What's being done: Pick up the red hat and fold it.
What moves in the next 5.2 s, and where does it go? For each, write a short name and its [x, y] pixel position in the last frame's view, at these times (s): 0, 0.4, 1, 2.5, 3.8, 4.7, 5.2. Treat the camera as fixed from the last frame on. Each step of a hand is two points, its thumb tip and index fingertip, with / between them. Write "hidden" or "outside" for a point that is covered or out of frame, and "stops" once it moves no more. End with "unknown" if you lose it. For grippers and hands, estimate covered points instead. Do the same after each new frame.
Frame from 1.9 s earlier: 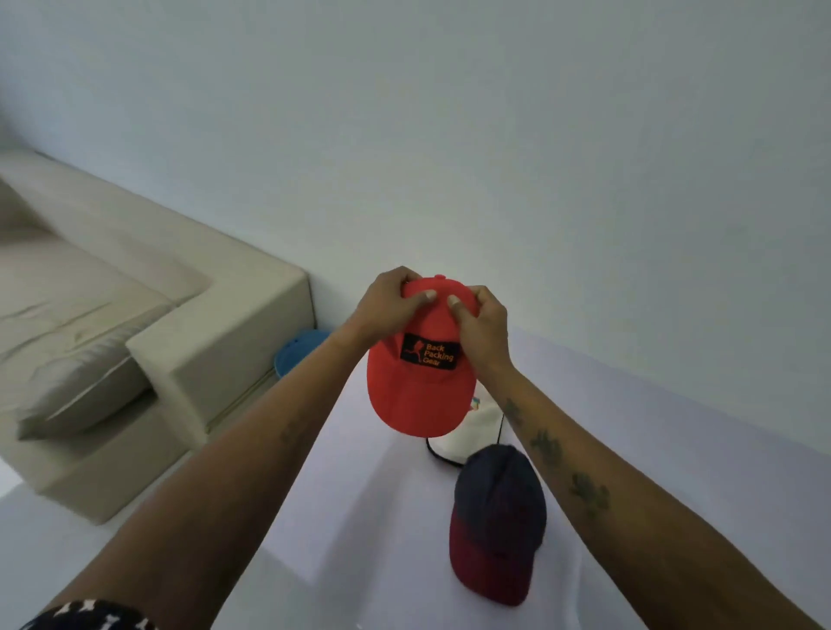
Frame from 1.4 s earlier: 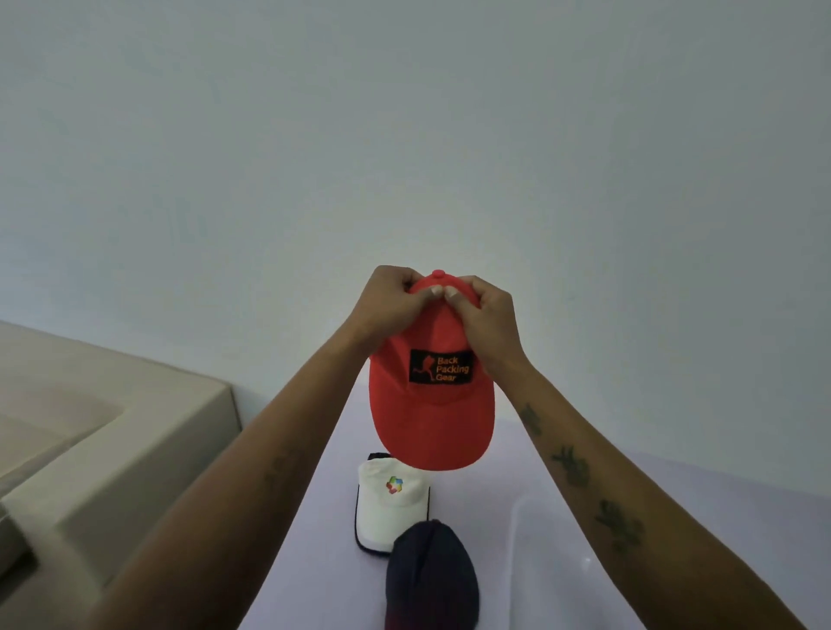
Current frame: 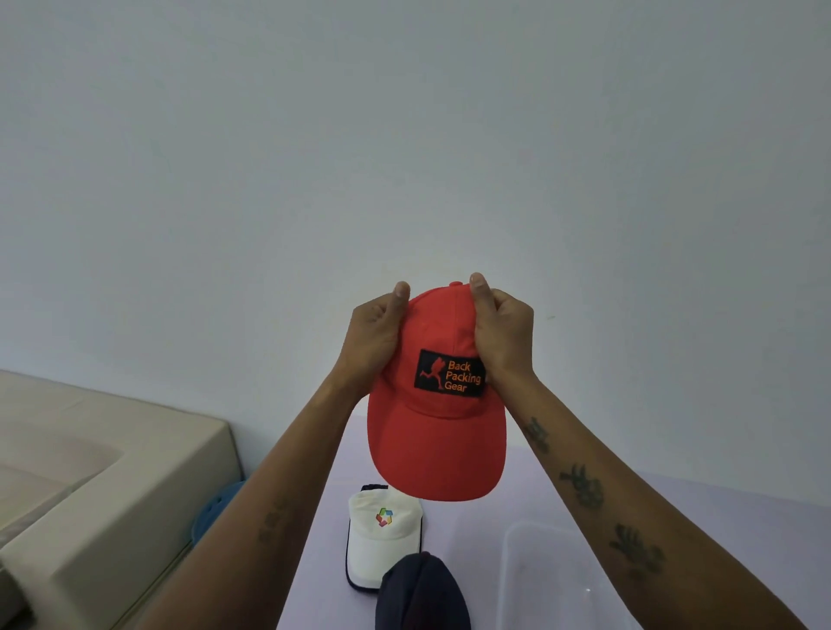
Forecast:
red cap with black patch: [439, 390] [435, 383] [435, 368] [410, 295] [438, 302] [426, 269] [431, 273]
left hand: [409, 279]/[397, 327] [443, 269]/[431, 302] [422, 250]/[427, 272] [398, 341]/[380, 295] [402, 339]/[389, 298] [385, 322]/[379, 286] [431, 313]/[421, 276]
right hand: [477, 273]/[481, 323] [471, 272]/[451, 306] [478, 290]/[485, 337] [432, 342]/[442, 287] [434, 345]/[427, 298] [457, 317]/[444, 270] [446, 315]/[451, 272]

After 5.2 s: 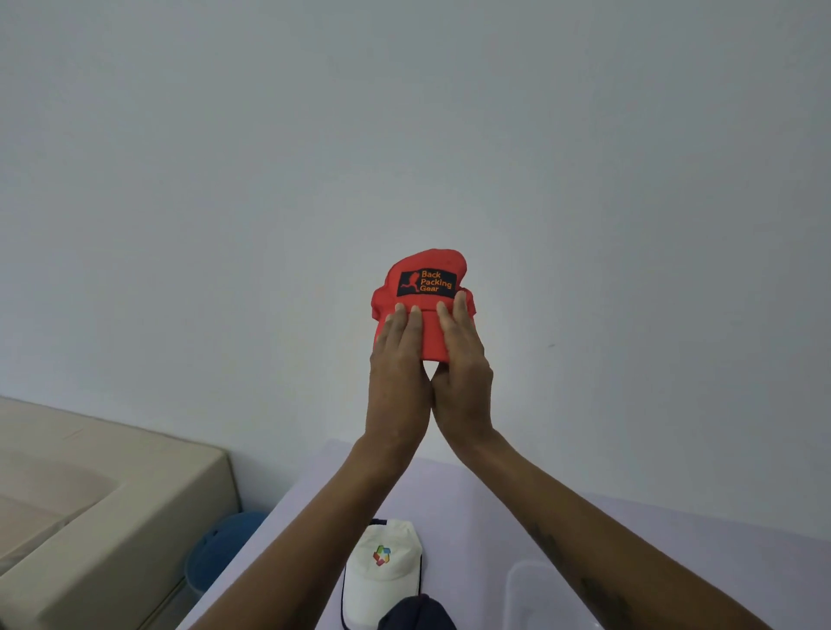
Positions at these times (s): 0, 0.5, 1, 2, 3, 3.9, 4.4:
red cap with black patch: [423, 303] [422, 295] [419, 317] [445, 390] [349, 465] [284, 585] outside
left hand: [423, 344]/[413, 306] [405, 342]/[411, 295] [439, 351]/[452, 326] [460, 491]/[466, 412] [355, 386]/[349, 389] [275, 503]/[276, 519] [254, 599]/[256, 607]
right hand: [439, 345]/[444, 303] [458, 337]/[472, 293] [454, 353]/[465, 317] [450, 346]/[439, 342] [376, 380]/[368, 379] [312, 498]/[305, 509] [302, 584]/[299, 601]

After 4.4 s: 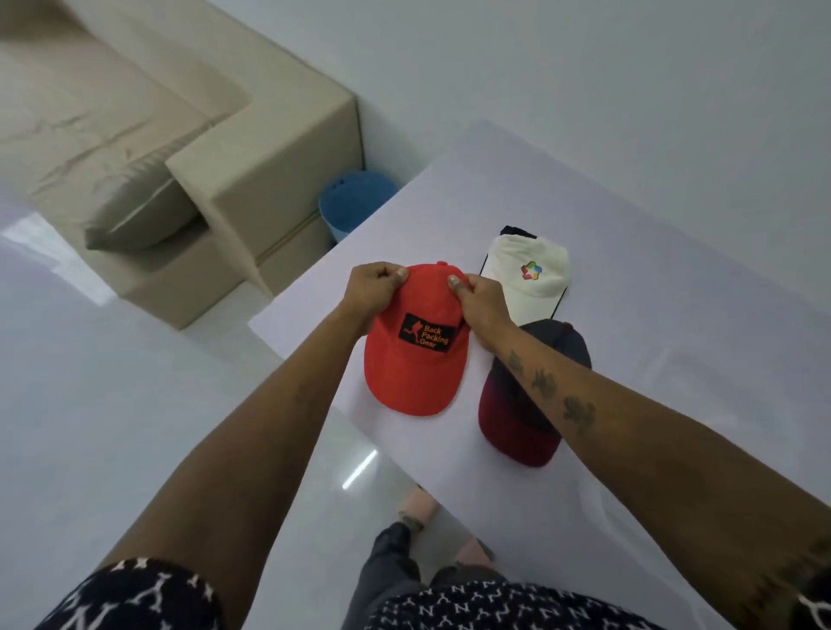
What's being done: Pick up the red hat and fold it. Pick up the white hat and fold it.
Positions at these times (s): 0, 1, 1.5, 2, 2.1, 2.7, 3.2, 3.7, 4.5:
red cap with black patch: [419, 339] [443, 318] stops
white hat with colorful star logo: [525, 281] [525, 281] [525, 281] [524, 282] [532, 276] [781, 100] outside outside outside
left hand: [405, 272]/[408, 281] [393, 239]/[396, 244] [500, 242]/[500, 223] [512, 246]/[509, 240] [518, 238]/[515, 232] outside outside unknown
right hand: [451, 276]/[444, 288] [472, 258]/[467, 275] [549, 256]/[566, 238] [555, 271]/[559, 271] [563, 264]/[567, 262] outside outside unknown

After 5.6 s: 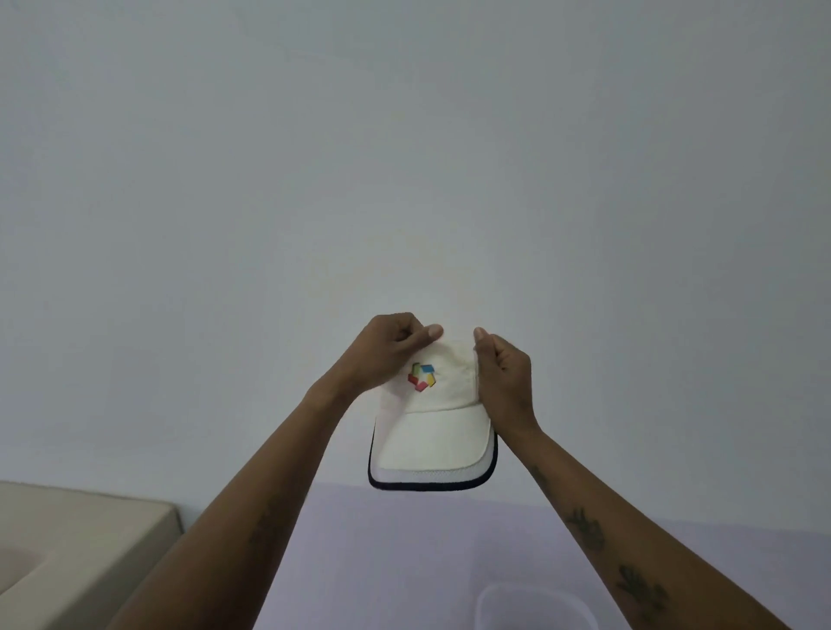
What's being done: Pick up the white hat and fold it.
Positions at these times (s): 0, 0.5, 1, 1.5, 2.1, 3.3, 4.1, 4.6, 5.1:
white hat with colorful star logo: [432, 409] [416, 404] [449, 377] [411, 358] [416, 351] [417, 352] [415, 352] [408, 359] [401, 367]
left hand: [440, 324]/[415, 351] [410, 319]/[405, 344] [399, 372]/[415, 390] [374, 364]/[386, 372] [428, 408]/[387, 349] [406, 391]/[383, 351] [414, 389]/[407, 343] unknown
right hand: [479, 331]/[492, 371] [434, 342]/[437, 355] [473, 322]/[475, 332] [404, 431]/[419, 329] [432, 383]/[414, 342] [425, 390]/[437, 339] [435, 394]/[446, 338] unknown

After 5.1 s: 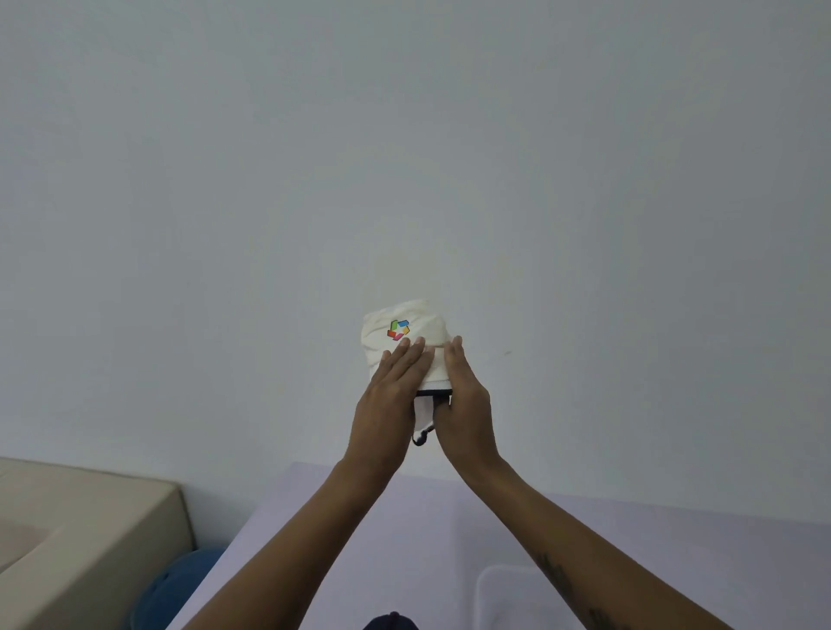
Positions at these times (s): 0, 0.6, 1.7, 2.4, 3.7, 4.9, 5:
white hat with colorful star logo: [406, 349] [413, 351] [418, 326] [430, 331] [425, 318] [407, 388] [414, 397]
left hand: [419, 384]/[427, 344] [428, 375]/[438, 342] [436, 351]/[445, 330] [408, 325]/[428, 338] [362, 345]/[351, 334] [370, 371]/[393, 364] [376, 374]/[393, 368]
right hand: [442, 383]/[454, 336] [442, 382]/[446, 343] [442, 347]/[453, 317] [478, 343]/[469, 309] [464, 350]/[443, 317] [457, 333]/[428, 340] [454, 342]/[435, 353]

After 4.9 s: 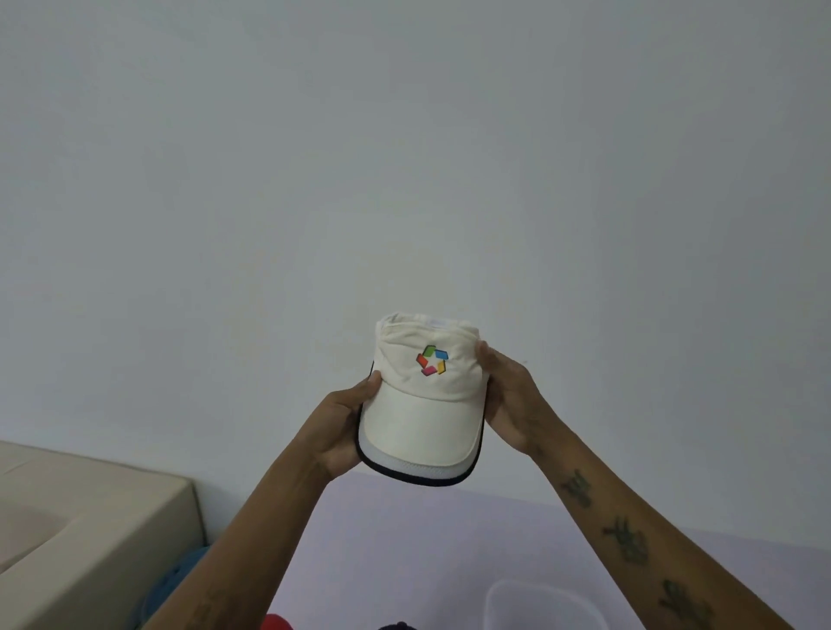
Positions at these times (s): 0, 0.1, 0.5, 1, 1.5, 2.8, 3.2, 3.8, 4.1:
white hat with colorful star logo: [423, 396] [430, 405] [431, 430] [423, 447] [436, 458] [417, 468] [419, 463] [398, 459] [385, 478]
left hand: [386, 377]/[409, 371] [392, 381]/[409, 375] [396, 351]/[399, 373] [398, 368]/[406, 380] [411, 355]/[419, 375] [406, 362]/[392, 403] [399, 356]/[390, 406] [375, 351]/[372, 398] [379, 386]/[375, 406]
right hand: [475, 342]/[445, 348] [473, 351]/[452, 361] [458, 370]/[449, 391] [436, 356]/[447, 389] [441, 367]/[448, 393] [437, 364]/[438, 401] [430, 361]/[453, 403] [412, 372]/[432, 413] [397, 397]/[406, 430]

